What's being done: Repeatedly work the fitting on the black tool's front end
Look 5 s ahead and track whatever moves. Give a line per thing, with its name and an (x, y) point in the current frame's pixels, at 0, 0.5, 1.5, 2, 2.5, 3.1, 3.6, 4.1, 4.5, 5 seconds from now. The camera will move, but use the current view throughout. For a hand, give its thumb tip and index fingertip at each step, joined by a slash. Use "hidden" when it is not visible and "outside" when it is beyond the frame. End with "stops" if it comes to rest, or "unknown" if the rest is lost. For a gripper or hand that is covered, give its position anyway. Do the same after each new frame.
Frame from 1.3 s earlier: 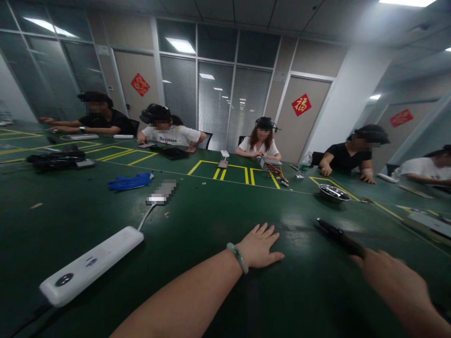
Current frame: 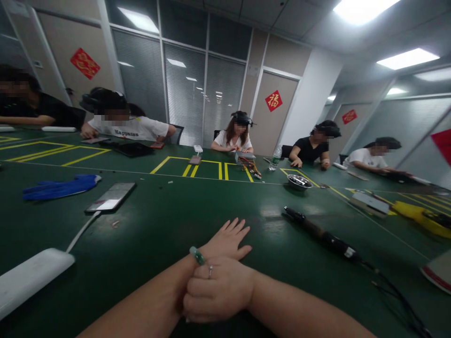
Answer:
black corded electric screwdriver: (323, 236) (323, 236) (318, 228) (316, 228) (245, 238) (232, 234) (212, 229) stops
right hand: (180, 331)/(181, 306) (169, 335)/(167, 327) (315, 213)/(322, 213) (315, 216)/(321, 235) (254, 217)/(251, 223) (276, 241)/(274, 235) (253, 237)/(257, 231) (265, 247)/(266, 247) (260, 227)/(257, 226) (257, 235)/(256, 234)

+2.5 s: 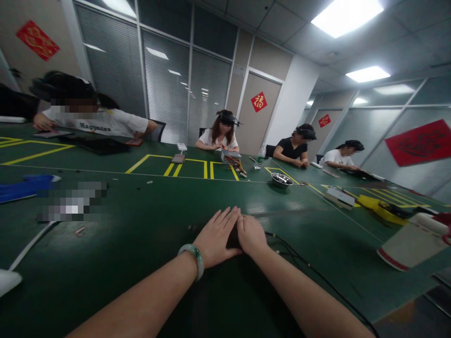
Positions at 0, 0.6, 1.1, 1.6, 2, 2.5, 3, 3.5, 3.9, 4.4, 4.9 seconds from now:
black corded electric screwdriver: (229, 237) (216, 233) (195, 230) (198, 229) (198, 228) (196, 228) (188, 227) stops
left hand: (241, 250)/(241, 211) (232, 242)/(232, 229) (203, 234)/(206, 225) (231, 236)/(233, 230) (231, 236)/(231, 231) (231, 234)/(231, 231) (226, 233)/(226, 229) stops
right hand: (239, 215)/(236, 221) (259, 237)/(258, 231) (238, 234)/(241, 229) (249, 244)/(250, 244) (244, 225)/(242, 224) (241, 232)/(241, 232) (235, 233)/(235, 233) (233, 232)/(233, 231) stops

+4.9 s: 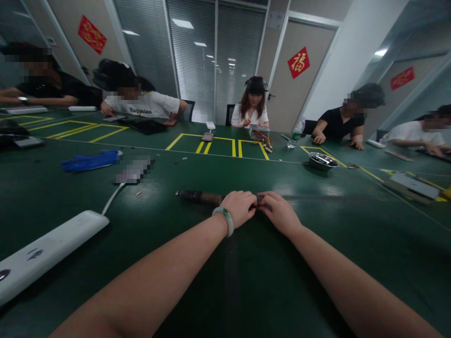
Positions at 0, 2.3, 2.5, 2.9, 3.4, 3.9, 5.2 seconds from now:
black corded electric screwdriver: (218, 200) (322, 191) (322, 191) (322, 191) (326, 192) (300, 187) (230, 204)
left hand: (255, 209)/(255, 206) (254, 225)/(259, 204) (254, 225)/(261, 206) (263, 218)/(261, 200) unknown
right hand: (261, 207)/(260, 207) (237, 238)/(230, 206) (237, 238)/(230, 207) (302, 189)/(321, 176) (320, 195)/(338, 195) (303, 195)/(315, 189) (295, 235)/(293, 228)

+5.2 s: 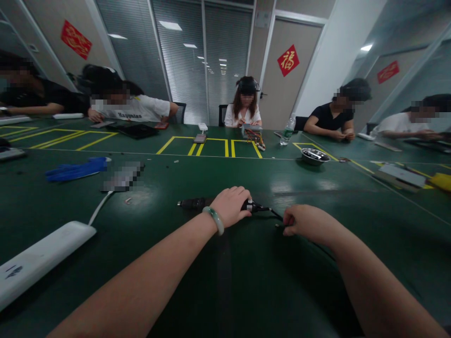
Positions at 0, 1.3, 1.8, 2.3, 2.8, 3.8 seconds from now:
black corded electric screwdriver: (220, 205) (213, 211) stops
left hand: (252, 214)/(250, 201) (257, 217)/(255, 213) stops
right hand: (287, 231)/(286, 224) (269, 217)/(268, 217) (267, 216)/(268, 215) (266, 217)/(267, 216) (266, 216)/(264, 217) (263, 213)/(259, 214)

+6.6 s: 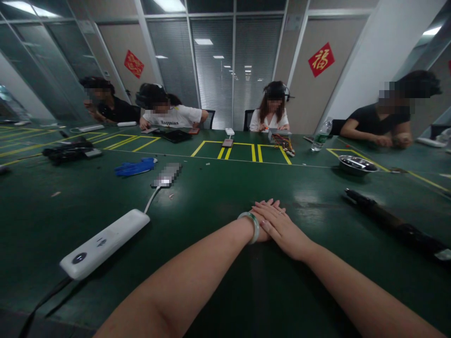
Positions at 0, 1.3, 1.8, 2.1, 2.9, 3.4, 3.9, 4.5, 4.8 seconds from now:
black corded electric screwdriver: (396, 225) (388, 219) (282, 211) (270, 213) (251, 208) (244, 208) (248, 209) stops
left hand: (285, 225)/(288, 209) (291, 227)/(288, 209) (307, 230)/(310, 200) (305, 225)/(306, 198) (277, 221)/(280, 206) (267, 219)/(269, 206) (282, 218)/(282, 212) (283, 221)/(281, 218) (282, 223)/(281, 214)
right hand: (263, 223)/(253, 209) (370, 214)/(387, 217) (286, 217)/(282, 204) (290, 224)/(290, 203) (333, 246)/(330, 242) (313, 211)/(307, 203) (298, 215)/(295, 213) (302, 214)/(298, 214) (299, 216)/(296, 216)

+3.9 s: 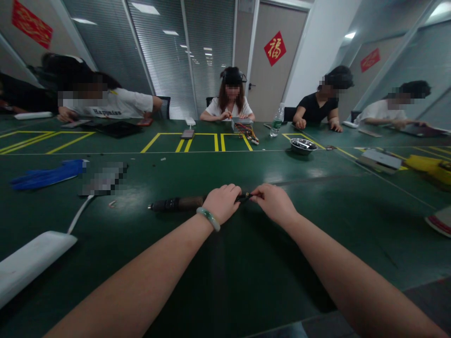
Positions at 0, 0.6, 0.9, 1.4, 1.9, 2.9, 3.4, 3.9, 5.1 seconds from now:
black corded electric screwdriver: (199, 202) (199, 200) (199, 201) (199, 201) (198, 201) (196, 202) (196, 203) (194, 202) (341, 201)
left hand: (240, 203)/(240, 197) (240, 206)/(239, 203) (239, 207)/(238, 199) (240, 204)/(236, 200) (238, 203)/(238, 201) (238, 203)/(238, 201) (238, 204)/(237, 202) (239, 204)/(240, 197) (244, 208)/(238, 187)
right hand: (254, 197)/(252, 196) (256, 196)/(254, 196) (254, 198)/(252, 198) (253, 200)/(251, 200) (250, 201)/(248, 201) (248, 202)/(245, 201) (247, 201)/(246, 203) (246, 201)/(244, 200) unknown

